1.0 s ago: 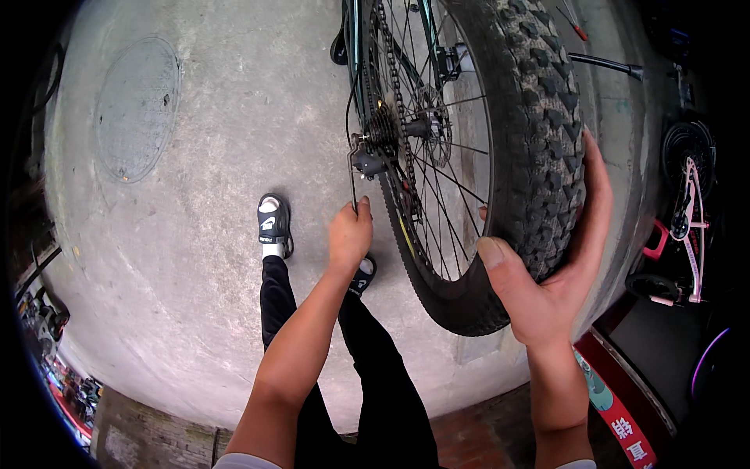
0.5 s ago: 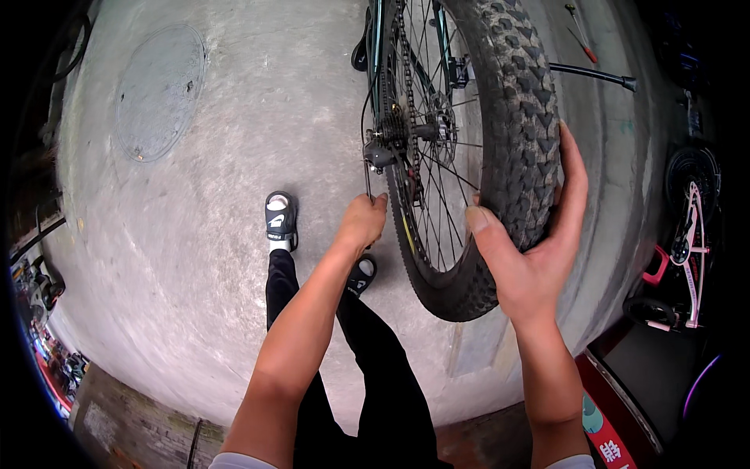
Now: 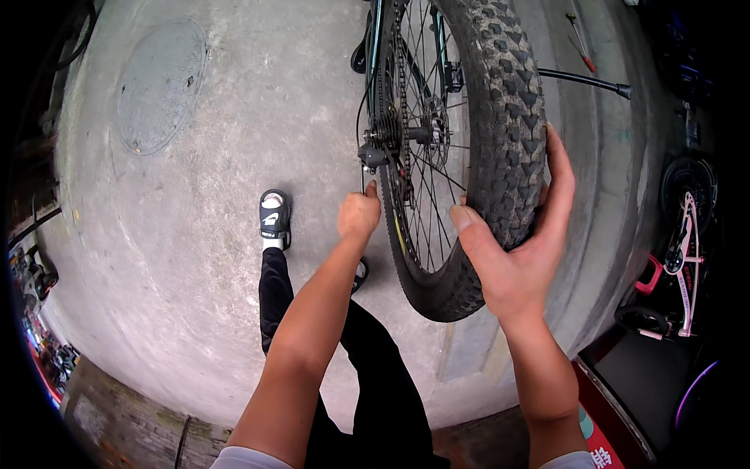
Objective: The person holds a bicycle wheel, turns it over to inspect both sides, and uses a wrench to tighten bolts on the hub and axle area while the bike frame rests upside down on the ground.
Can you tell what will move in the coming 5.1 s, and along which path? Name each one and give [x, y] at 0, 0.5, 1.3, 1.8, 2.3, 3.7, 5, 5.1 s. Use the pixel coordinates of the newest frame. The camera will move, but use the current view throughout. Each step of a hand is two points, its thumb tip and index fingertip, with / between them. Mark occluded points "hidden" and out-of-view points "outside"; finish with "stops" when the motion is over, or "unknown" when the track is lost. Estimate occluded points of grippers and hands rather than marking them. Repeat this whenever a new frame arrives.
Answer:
metal offset ring wrench: [363, 184] [359, 185] [361, 187] [359, 182] [355, 186] [363, 187] [316, 219] [326, 237]
left hand: [371, 186]/[365, 205] [367, 183]/[359, 205] [363, 183]/[360, 200] [362, 178]/[358, 190] [364, 191]/[361, 215] [365, 183]/[362, 204] [334, 224]/[338, 248] [340, 247]/[337, 261]
right hand: [464, 212]/[543, 128] [463, 214]/[524, 136] [476, 232]/[548, 146] [481, 228]/[556, 153] [465, 243]/[535, 163] [467, 232]/[536, 156] [465, 212]/[528, 144] [460, 221]/[524, 154]

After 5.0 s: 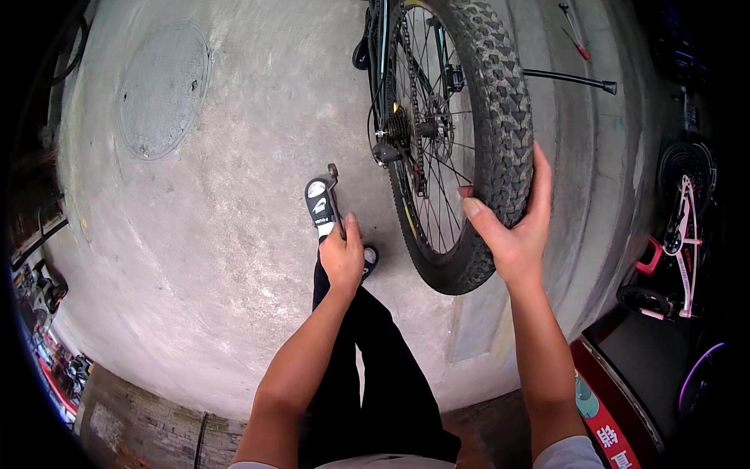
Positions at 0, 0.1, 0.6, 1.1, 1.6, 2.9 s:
metal offset ring wrench: [335, 211] [347, 227] [527, 233] [552, 178] [448, 160] [430, 166]
left hand: [352, 215]/[355, 236] [361, 236]/[358, 248] [471, 251]/[485, 217] [514, 200]/[508, 132] [487, 197]/[442, 136] [485, 61]/[446, 0]
right hand: [471, 202]/[522, 143] [468, 209]/[520, 151] [550, 248]/[522, 195] [555, 162]/[536, 160] [443, 157]/[442, 162] [422, 183]/[431, 173]

